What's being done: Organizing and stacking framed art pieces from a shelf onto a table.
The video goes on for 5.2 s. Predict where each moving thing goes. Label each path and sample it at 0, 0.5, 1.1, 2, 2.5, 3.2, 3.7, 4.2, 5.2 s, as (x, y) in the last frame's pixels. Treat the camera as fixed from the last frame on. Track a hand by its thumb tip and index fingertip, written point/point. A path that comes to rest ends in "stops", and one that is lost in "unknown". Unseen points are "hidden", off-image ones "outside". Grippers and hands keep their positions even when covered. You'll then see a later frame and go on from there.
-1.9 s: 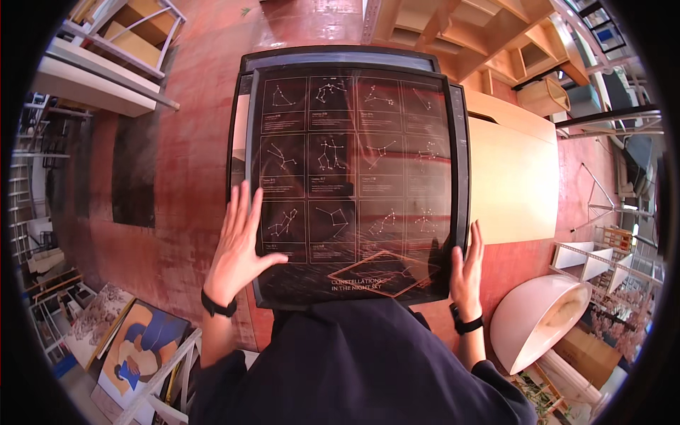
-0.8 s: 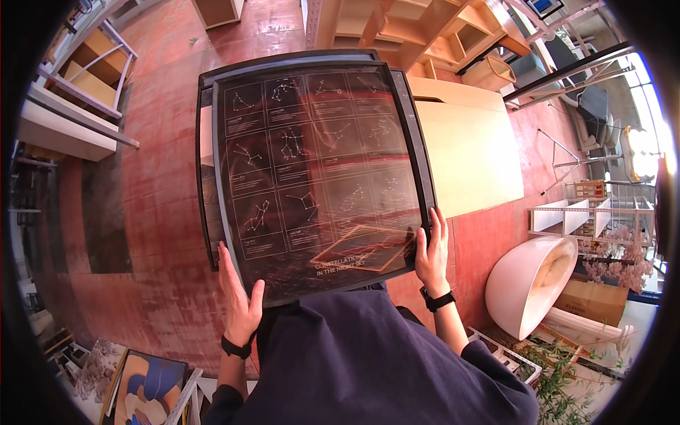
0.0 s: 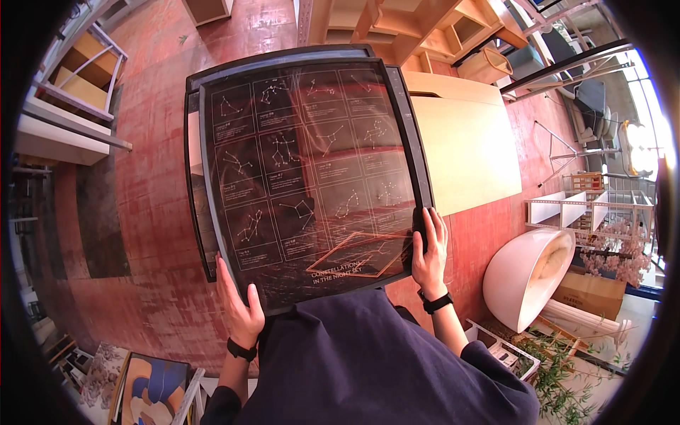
left hand: (250, 287)/(220, 261) (252, 286)/(219, 258) (255, 285)/(221, 257) (255, 284)/(225, 256) (263, 282)/(226, 251) (267, 276)/(236, 244) (266, 275)/(237, 245) unknown

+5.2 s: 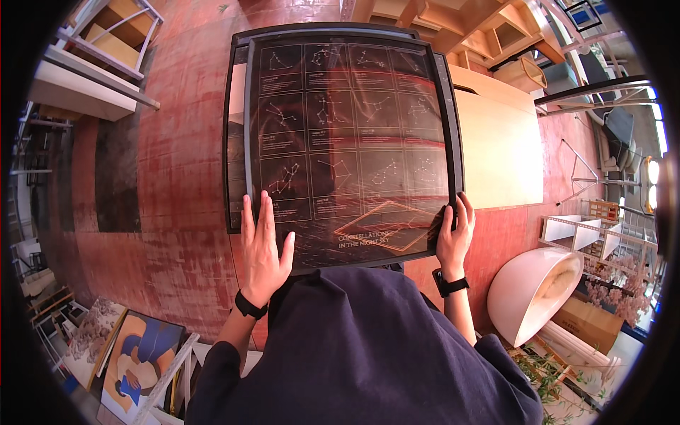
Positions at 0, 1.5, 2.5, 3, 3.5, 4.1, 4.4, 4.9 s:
left hand: (288, 234)/(270, 196) (289, 225)/(277, 186) (287, 225)/(277, 190) (288, 225)/(285, 195) (287, 225)/(284, 196) (289, 224)/(285, 195) (289, 230)/(283, 202) (288, 218)/(284, 194)
right hand: (452, 208)/(458, 197) (452, 208)/(456, 198) (453, 208)/(457, 198) (453, 208)/(457, 198) (451, 209)/(455, 198) (447, 208)/(451, 200) (436, 210)/(441, 203) (433, 203)/(438, 195)

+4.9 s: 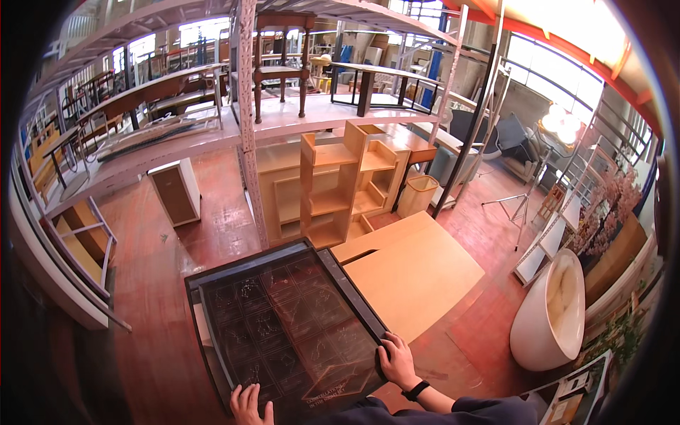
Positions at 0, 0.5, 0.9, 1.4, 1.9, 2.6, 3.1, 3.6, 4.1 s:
black framed constellation poster: (287, 335) (286, 332) (287, 331) (287, 336) (291, 336) (290, 341) (292, 341) (295, 341) (301, 341)
left hand: (269, 404)/(258, 388) (266, 403)/(254, 387) (267, 402)/(255, 386) (273, 405)/(255, 387) (269, 402)/(251, 384) (265, 403)/(248, 384) (219, 399)/(207, 388) outside (269, 424)/outside
right hand: (381, 349)/(382, 341) (378, 348)/(380, 342) (380, 348)/(382, 341) (386, 347)/(389, 338) (394, 341)/(395, 332) (396, 339)/(396, 331) (419, 346)/(417, 355) (403, 366)/(389, 377) (403, 363)/(394, 378)

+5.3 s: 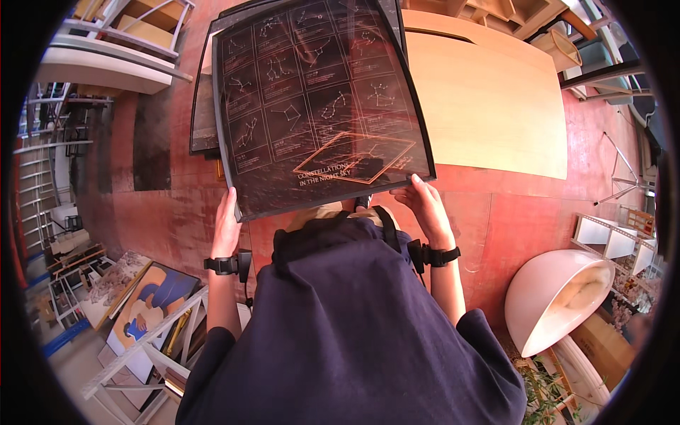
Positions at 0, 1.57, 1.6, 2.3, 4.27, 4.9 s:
black framed constellation poster: (313, 98) (322, 101) (322, 100) (326, 99) (300, 73) (285, 72)
left hand: (230, 190)/(242, 185) (211, 69)/(198, 59) (212, 64)/(199, 55) (219, 47)/(212, 41) (177, 112)/(168, 111) (190, 158)/(168, 153)
right hand: (415, 177)/(402, 185) (394, 184)/(386, 179) (394, 183)/(386, 179) (389, 191)/(377, 191) (411, 80)/(410, 86) (420, 41)/(427, 33)

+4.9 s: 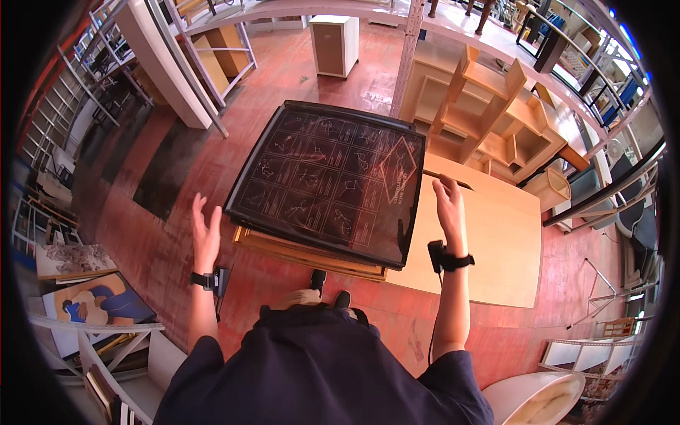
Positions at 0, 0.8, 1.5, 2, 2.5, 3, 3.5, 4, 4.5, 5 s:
framed dark photo with white mat: hidden hidden (210, 415) (210, 415) (210, 415) (210, 415) (210, 415) (205, 415) (207, 405) (174, 380)
left hand: (219, 209)/(201, 193) (236, 317)/(228, 308) (212, 417)/(214, 421) (218, 420)/(226, 419) (214, 421)/(221, 422) (219, 424)/outside (223, 413)/outside (211, 418)/outside (201, 406)/(206, 407) (188, 388)/(188, 384)
right hand: (433, 184)/(440, 177) (402, 240)/(414, 227) (325, 297)/(325, 286) (357, 310)/(361, 304) (348, 334)/(353, 330) (319, 345)/(328, 342) (325, 374)/(336, 368) (310, 374)/(324, 369) (321, 376)/(335, 373) (310, 366)/(322, 364)

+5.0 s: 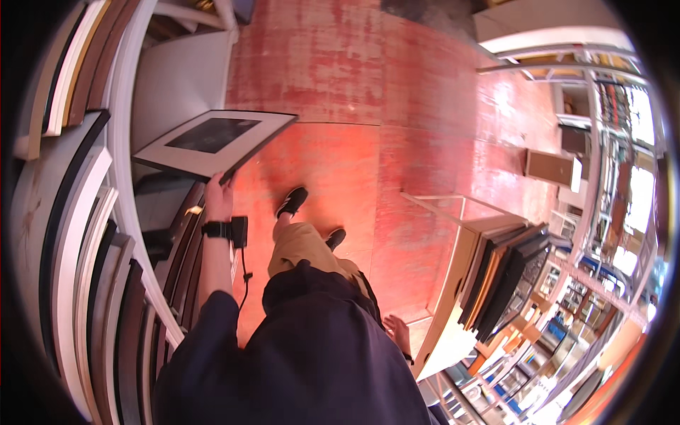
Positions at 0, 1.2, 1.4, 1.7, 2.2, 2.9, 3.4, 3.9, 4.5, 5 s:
framed dark photo with white mat: (215, 136) (554, 297) (545, 305) (530, 298) (524, 294) stops
dark framed gray glossy picture: hidden hidden hidden hidden hidden (166, 188) (166, 188) (174, 179) (176, 186) (184, 176)
left hand: (222, 169)/(227, 163) (520, 255)/(520, 241) (488, 226)/(483, 214) (423, 171)/(417, 166) (301, 186)/(308, 194) (188, 219)/(195, 223) (169, 201)/(166, 220) (175, 193)/(166, 193) (171, 201)/(174, 207) (179, 204)/(182, 207)
right hand: (395, 317)/(390, 315) (520, 309)/(522, 303) (519, 306)/(519, 304) (508, 297)/(508, 294) (467, 301)/(466, 293) (426, 292)/(418, 289) (415, 310)/(410, 308) (407, 328)/(402, 327) (397, 330)/(393, 328) (399, 318)/(395, 315)

